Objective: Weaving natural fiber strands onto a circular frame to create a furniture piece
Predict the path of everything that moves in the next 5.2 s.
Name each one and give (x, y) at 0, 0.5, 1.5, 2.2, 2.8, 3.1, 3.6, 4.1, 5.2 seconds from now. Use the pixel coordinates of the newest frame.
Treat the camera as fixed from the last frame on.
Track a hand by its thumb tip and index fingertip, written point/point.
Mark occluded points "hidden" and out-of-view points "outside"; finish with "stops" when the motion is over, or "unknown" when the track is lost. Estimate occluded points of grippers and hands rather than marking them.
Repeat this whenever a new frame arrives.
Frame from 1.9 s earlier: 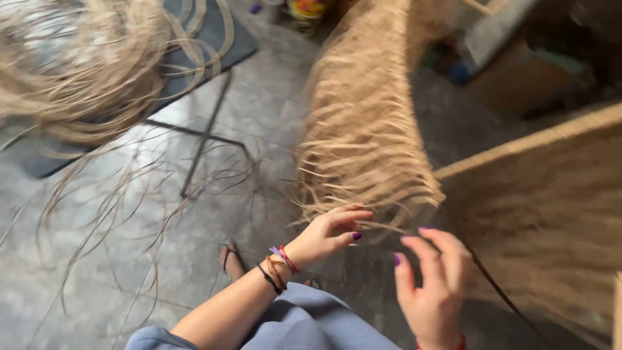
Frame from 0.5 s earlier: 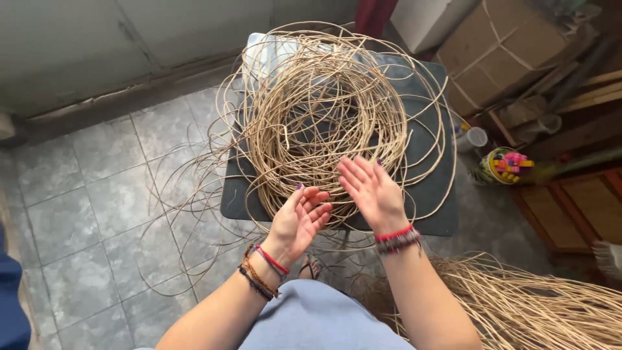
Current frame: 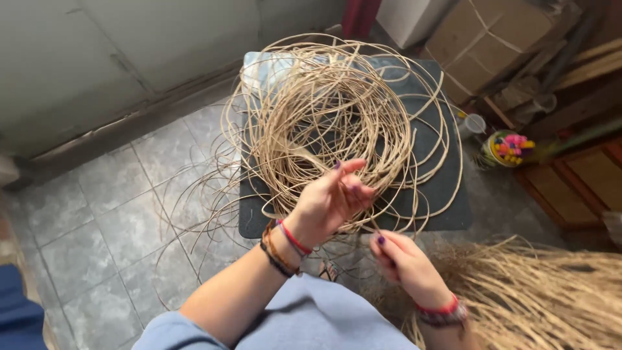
tan fiber strand: (375, 227) (415, 231) (469, 291) (425, 301) (424, 318) (423, 329) (428, 338) outside outside
left hand: (341, 169)/(363, 167) (430, 244)/(457, 244) (454, 228)/(473, 245) (434, 277)/(435, 300) (428, 295)/(424, 307) (431, 287)/(431, 299) (442, 306)/(434, 327) (445, 334)/(437, 349) outside
right hand: (378, 239)/(380, 255) (411, 269)/(420, 251) outside (425, 341)/(429, 328) (425, 346)/(422, 330) outside/(426, 349) outside/(424, 344) outside outside

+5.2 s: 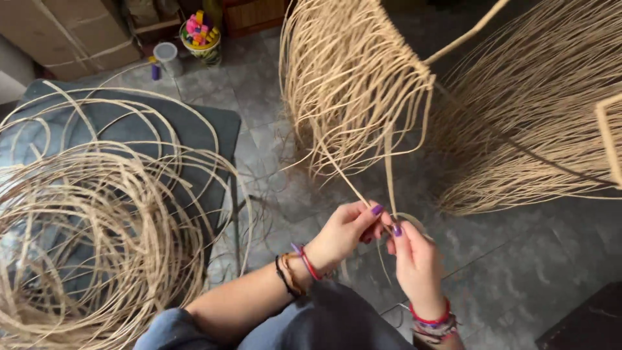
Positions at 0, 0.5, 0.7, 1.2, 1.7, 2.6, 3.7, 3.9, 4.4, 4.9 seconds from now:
tan fiber strand: (391, 229) (432, 203) (445, 204) (475, 191) (448, 170) (440, 183) (431, 168) (426, 152) (434, 143) (445, 144)
left hand: (370, 198)/(383, 217) (419, 177)/(437, 177) (443, 184)/(459, 184) (472, 211)/(464, 191) (375, 146)/(368, 143) (406, 178)/(415, 177) (419, 162)/(418, 162) (401, 130)/(398, 136) (409, 115)/(403, 113) (394, 118)/(409, 108)
right hand: (400, 232)/(388, 234) (438, 221)/(420, 230) (449, 218)/(431, 228) (464, 217)/(454, 222) (498, 208)/(487, 207) (454, 193)/(453, 194) (439, 173)/(434, 176) (448, 180)/(442, 185) (460, 180)/(453, 187) (497, 166)/(484, 158)

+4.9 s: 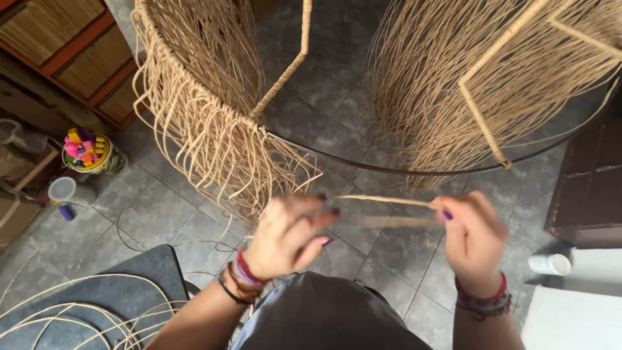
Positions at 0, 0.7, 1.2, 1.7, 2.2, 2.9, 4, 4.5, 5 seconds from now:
tan fiber strand: (391, 201) (391, 162) (417, 192) (409, 186) (412, 187) (403, 184) (419, 201) (416, 196) (407, 200)
left hand: (327, 235)/(336, 209) (374, 189)/(367, 203) (407, 182)/(401, 183) (398, 221)/(398, 214) (394, 183)/(400, 175) (313, 188)/(323, 182) (403, 214)/(412, 187) (410, 167)/(415, 166) (392, 134)/(389, 170)
right hand: (452, 205)/(435, 200) (400, 204)/(409, 176) (409, 206)/(417, 205) (411, 207)/(405, 214) (409, 203)/(404, 203) (410, 209)/(404, 206) (417, 217)/(406, 220) (427, 215)/(423, 214) (412, 217)/(417, 245)

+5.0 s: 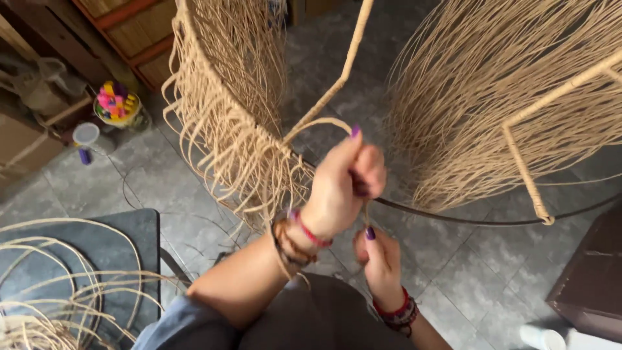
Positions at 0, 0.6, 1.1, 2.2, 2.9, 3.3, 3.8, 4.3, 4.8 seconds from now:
tan fiber strand: (366, 209) (368, 213) (358, 199) (328, 214) (344, 197) (344, 197) hidden hidden hidden
tan fiber strand: hidden hidden hidden hidden hidden hidden hidden (49, 340) (34, 325)
circular metal frame with fiber fringe: (292, 156) (292, 156) (292, 156) (341, 162) (152, 200) stops
left hand: (359, 134)/(351, 172) (350, 114)/(346, 150) (321, 216)/(319, 247) (350, 195)/(367, 176) (337, 207)/(338, 172) (232, 260)/(214, 234) outside outside outside/(54, 345)
right hand: (370, 229)/(369, 260) (365, 248)/(369, 276) (352, 252)/(356, 236) (426, 195)/(425, 190) (386, 202)/(381, 176) (285, 262)/(267, 244) (128, 323)/(98, 317) (72, 335)/(55, 335) (71, 319)/(52, 317)

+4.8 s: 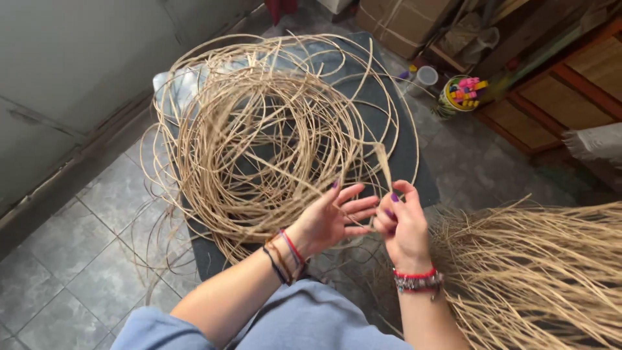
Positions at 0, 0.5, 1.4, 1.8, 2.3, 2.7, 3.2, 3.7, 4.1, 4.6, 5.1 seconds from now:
tan fiber strand: (385, 173) (381, 208) (391, 216) (383, 212) (399, 231) (406, 225) (410, 229) (391, 219) (413, 231) (433, 243) (447, 321)
left hand: (338, 183)/(365, 187) (347, 160)/(358, 164) (368, 185)/(385, 195) (397, 224)/(407, 225) (375, 200)/(385, 207) (398, 217)/(404, 224) (389, 200)/(400, 207) (357, 163)/(369, 173) (391, 196)/(404, 206) (393, 174)/(399, 193) (465, 292)/(481, 307)
right hand: (391, 197)/(394, 186) (428, 260)/(423, 246) (419, 257)/(405, 254) (421, 253)/(413, 247) (432, 254)/(420, 250) (428, 247)/(418, 243) (435, 243)/(425, 242) (427, 247)/(414, 242) (442, 252)/(430, 247) (463, 290)/(449, 282) (445, 347)/(435, 334)

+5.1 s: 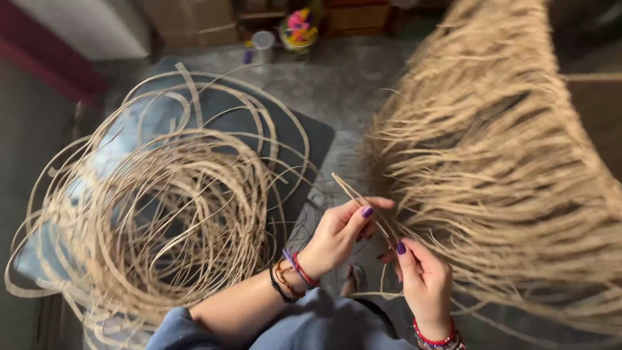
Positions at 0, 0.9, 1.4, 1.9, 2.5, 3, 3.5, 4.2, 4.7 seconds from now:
tan fiber strand: (385, 231) outside outside outside outside outside outside outside outside
left hand: (369, 207)/(391, 203) (490, 331)/(501, 319) outside outside outside outside outside outside outside
right hand: (402, 247)/(393, 242) outside outside outside outside outside outside outside outside

